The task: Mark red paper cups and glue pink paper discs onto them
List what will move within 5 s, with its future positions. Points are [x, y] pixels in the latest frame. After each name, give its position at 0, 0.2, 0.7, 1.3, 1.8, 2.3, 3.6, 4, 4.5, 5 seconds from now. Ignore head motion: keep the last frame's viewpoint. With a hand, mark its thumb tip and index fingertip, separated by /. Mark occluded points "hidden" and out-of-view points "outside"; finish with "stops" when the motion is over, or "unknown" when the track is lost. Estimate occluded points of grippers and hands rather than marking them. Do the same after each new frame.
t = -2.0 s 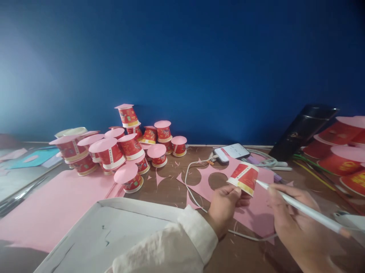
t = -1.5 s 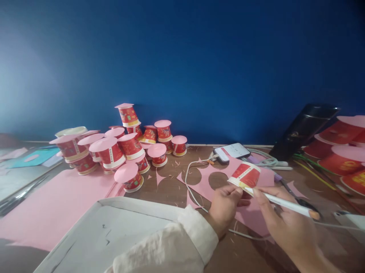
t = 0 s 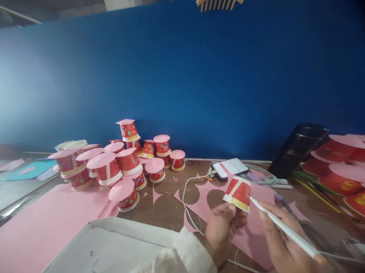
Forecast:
red paper cup with white base: [238, 193] [238, 191] [239, 191] [238, 191] [240, 193] [243, 197] stops
white marker with orange end: [285, 229] [281, 227] [271, 224] [276, 223] [281, 221] [279, 222] [285, 222] [282, 223] stops
left hand: [237, 202]/[241, 208] [237, 202]/[240, 205] [237, 201]/[242, 204] [238, 201]/[240, 206] [239, 202]/[240, 209] [243, 205]/[248, 213] [233, 202]/[233, 205] [238, 203]/[240, 211] [239, 203]/[242, 212] [244, 204]/[248, 214]
right hand: [263, 216]/[260, 206] [259, 217]/[254, 207] [254, 217]/[248, 206] [258, 214]/[251, 206] [262, 212]/[256, 208] [259, 214]/[254, 207] [266, 213]/[260, 209] [261, 214]/[256, 209] [263, 215]/[258, 210] [261, 214]/[256, 208]

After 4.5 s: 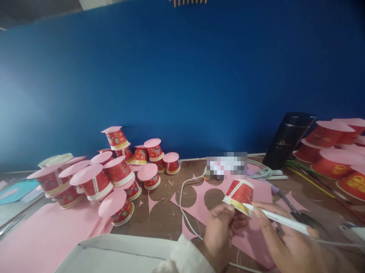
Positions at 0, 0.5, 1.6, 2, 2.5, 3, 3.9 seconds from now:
red paper cup with white base: [240, 196] [238, 195] [235, 195] [231, 189] [233, 191] [233, 192] [242, 194]
white marker with orange end: [281, 219] [279, 220] [276, 224] [287, 221] [277, 221] [273, 221] hidden
left hand: [235, 203]/[240, 211] [240, 204]/[246, 213] [234, 202]/[240, 209] [228, 200]/[231, 203] [233, 203]/[236, 204] [232, 202]/[235, 205] [230, 201]/[232, 204]
right hand: [260, 214]/[255, 208] [257, 212]/[252, 207] [254, 217]/[248, 210] [264, 211]/[258, 204] [256, 213]/[250, 205] [253, 215]/[247, 208] unknown

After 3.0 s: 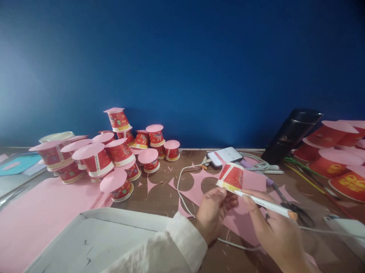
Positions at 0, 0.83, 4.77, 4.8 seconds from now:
red paper cup with white base: [231, 178] [239, 181] [228, 190] [228, 190]
white marker with orange end: [267, 205] hidden [270, 215] [270, 215]

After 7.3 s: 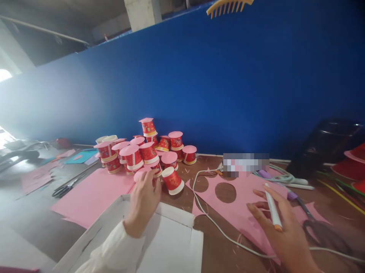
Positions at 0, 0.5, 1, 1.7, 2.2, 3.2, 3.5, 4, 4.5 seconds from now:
red paper cup with white base: [173, 180] [177, 173] [178, 171] [179, 173] [172, 175] stops
white marker with orange end: [273, 209] [277, 208] [270, 209] [267, 208] [268, 210] [263, 210] [267, 209] [299, 206] [306, 210]
red paper cup with pink disc: [190, 155] [190, 155] [190, 155] [190, 155] [190, 155] [190, 155] [205, 147] [260, 181] [272, 176]
left hand: [159, 179]/[160, 172] [195, 184]/[195, 174] [178, 182]/[179, 178] [175, 179]/[174, 185] [163, 181]/[163, 182] [195, 157]/[186, 156] [211, 153]/[198, 149] unknown
right hand: [251, 204]/[261, 187] [254, 202]/[264, 187] [250, 206]/[259, 189] [247, 205]/[255, 189] [248, 206]/[254, 189] [245, 207]/[251, 191] [251, 203]/[254, 190] [279, 192]/[276, 189] [282, 192]/[279, 193]

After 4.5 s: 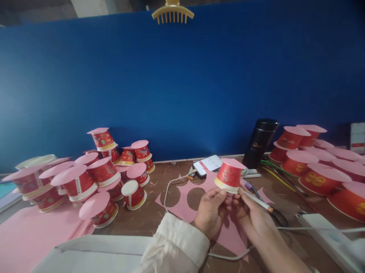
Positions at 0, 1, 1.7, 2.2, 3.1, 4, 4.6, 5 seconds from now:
white marker with orange end: [257, 200] [248, 207] [246, 207] [245, 205] [248, 205] [246, 203] [250, 203] [246, 202]
red paper cup with pink disc: [230, 175] [222, 175] [221, 176] stops
right hand: [239, 188]/[237, 189] [232, 200]/[231, 194] stops

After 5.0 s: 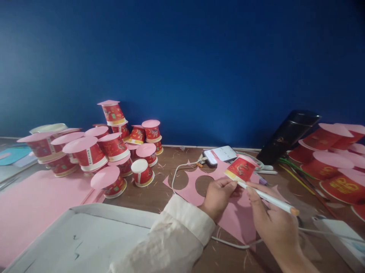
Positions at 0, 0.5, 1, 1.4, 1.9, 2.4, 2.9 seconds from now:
white marker with orange end: [268, 198] [270, 199] [273, 198] [272, 198] [275, 200] [278, 199] [275, 200]
left hand: [241, 180]/[241, 186] [238, 178]/[239, 183] [239, 178]/[240, 183] [238, 177]/[239, 183] [236, 176]/[237, 182] stops

